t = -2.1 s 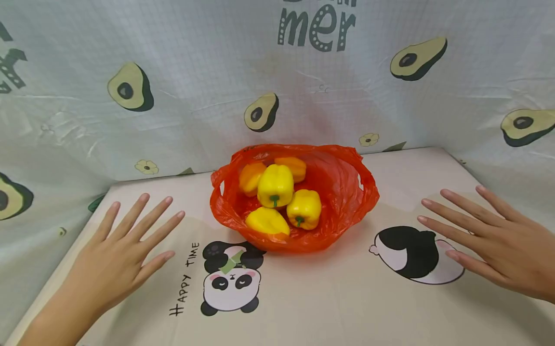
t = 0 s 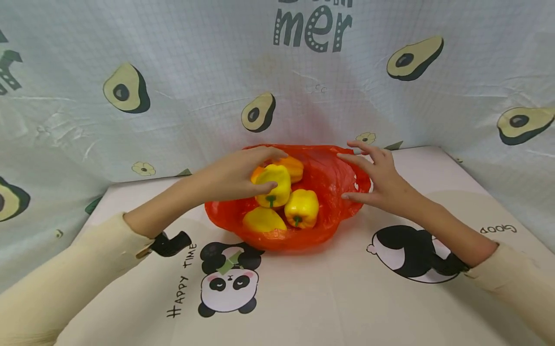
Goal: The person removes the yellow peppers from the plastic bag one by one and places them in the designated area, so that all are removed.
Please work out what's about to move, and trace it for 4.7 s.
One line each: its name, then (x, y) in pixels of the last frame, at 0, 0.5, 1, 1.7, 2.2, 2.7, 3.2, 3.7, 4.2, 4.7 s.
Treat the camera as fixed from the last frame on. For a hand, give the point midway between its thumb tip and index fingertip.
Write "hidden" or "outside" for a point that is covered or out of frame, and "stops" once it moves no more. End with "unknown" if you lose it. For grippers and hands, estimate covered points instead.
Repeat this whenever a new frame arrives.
yellow bell pepper: (273, 185) (273, 185) (273, 186) (280, 184) (281, 187) (279, 188) (279, 188) (285, 181) (291, 162) (282, 161)
left hand: (277, 173) (284, 171) (278, 182) (286, 184) (286, 188) (289, 187) (288, 188) (296, 181) (292, 161) (286, 158)
right hand: (337, 179) (341, 193) (323, 194) (322, 193) (322, 193) (323, 189) stops

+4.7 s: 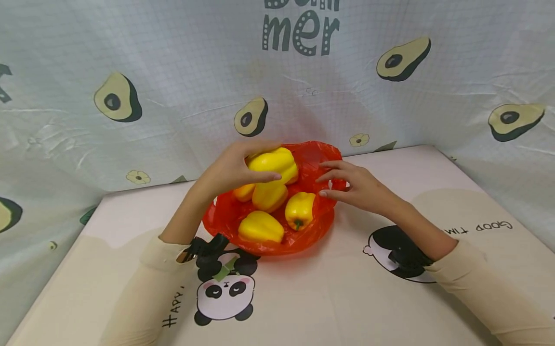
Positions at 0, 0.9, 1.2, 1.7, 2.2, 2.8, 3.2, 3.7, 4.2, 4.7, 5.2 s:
yellow bell pepper: (274, 166) (235, 194) (225, 198) (195, 202) (177, 205) (161, 198) (155, 195) (151, 196) stops
left hand: (278, 162) (241, 186) (230, 190) (201, 193) (182, 196) (162, 189) (158, 185) (153, 186) (154, 189) (149, 193) (152, 195)

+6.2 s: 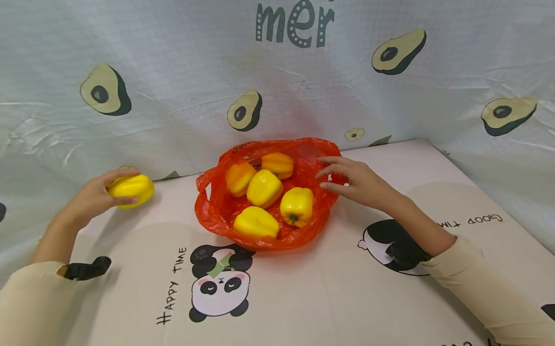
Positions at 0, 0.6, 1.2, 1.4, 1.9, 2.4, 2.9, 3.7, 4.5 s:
left hand: (135, 186) (133, 188) (137, 190) (137, 191) (136, 189) (159, 162) (206, 165) (243, 175) (278, 166)

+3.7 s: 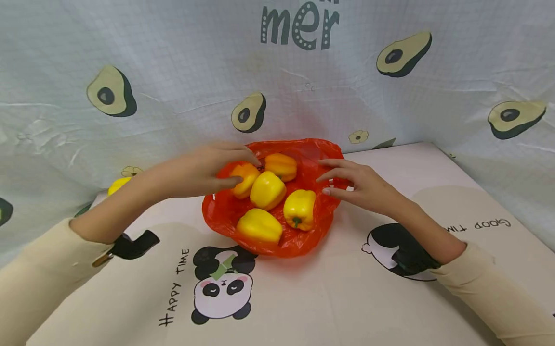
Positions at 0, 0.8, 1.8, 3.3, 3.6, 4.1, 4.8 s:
yellow bell pepper: (281, 167) (281, 167) (283, 171) (261, 176) (251, 180) (237, 185) (227, 184)
left hand: (247, 178) (281, 169) (284, 173) (270, 179) (261, 182) (247, 186) (233, 184)

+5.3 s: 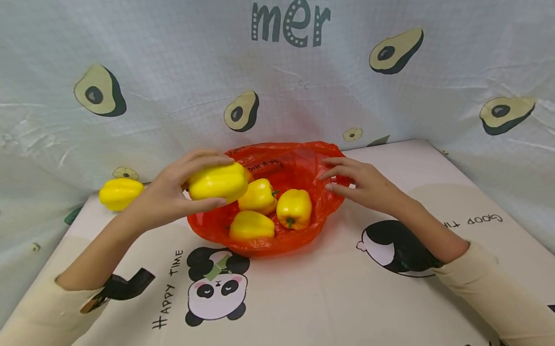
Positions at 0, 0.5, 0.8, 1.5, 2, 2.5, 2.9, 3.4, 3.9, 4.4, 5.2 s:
yellow bell pepper: (218, 184) (198, 192) (171, 183) (150, 176) (147, 172) (148, 174) (149, 173) (149, 176) (154, 176) (156, 179) (161, 178)
left hand: (224, 184) (204, 193) (177, 186) (158, 176) (151, 172) (153, 172) (154, 173) (154, 174) (156, 174) (159, 176) (164, 175)

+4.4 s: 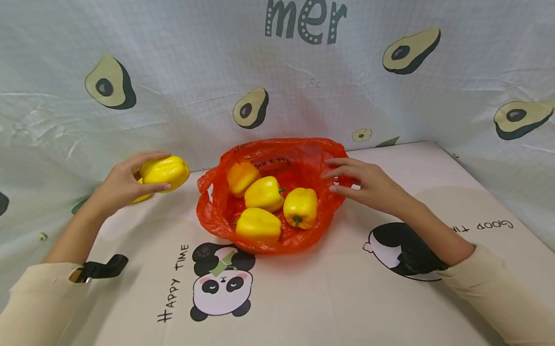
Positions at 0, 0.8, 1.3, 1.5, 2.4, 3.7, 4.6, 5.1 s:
yellow bell pepper: (165, 173) (171, 172) (170, 173) (171, 172) (172, 183) (166, 180) stops
left hand: (167, 171) (171, 169) (173, 170) (174, 170) (174, 183) (188, 164) (244, 168) (270, 191)

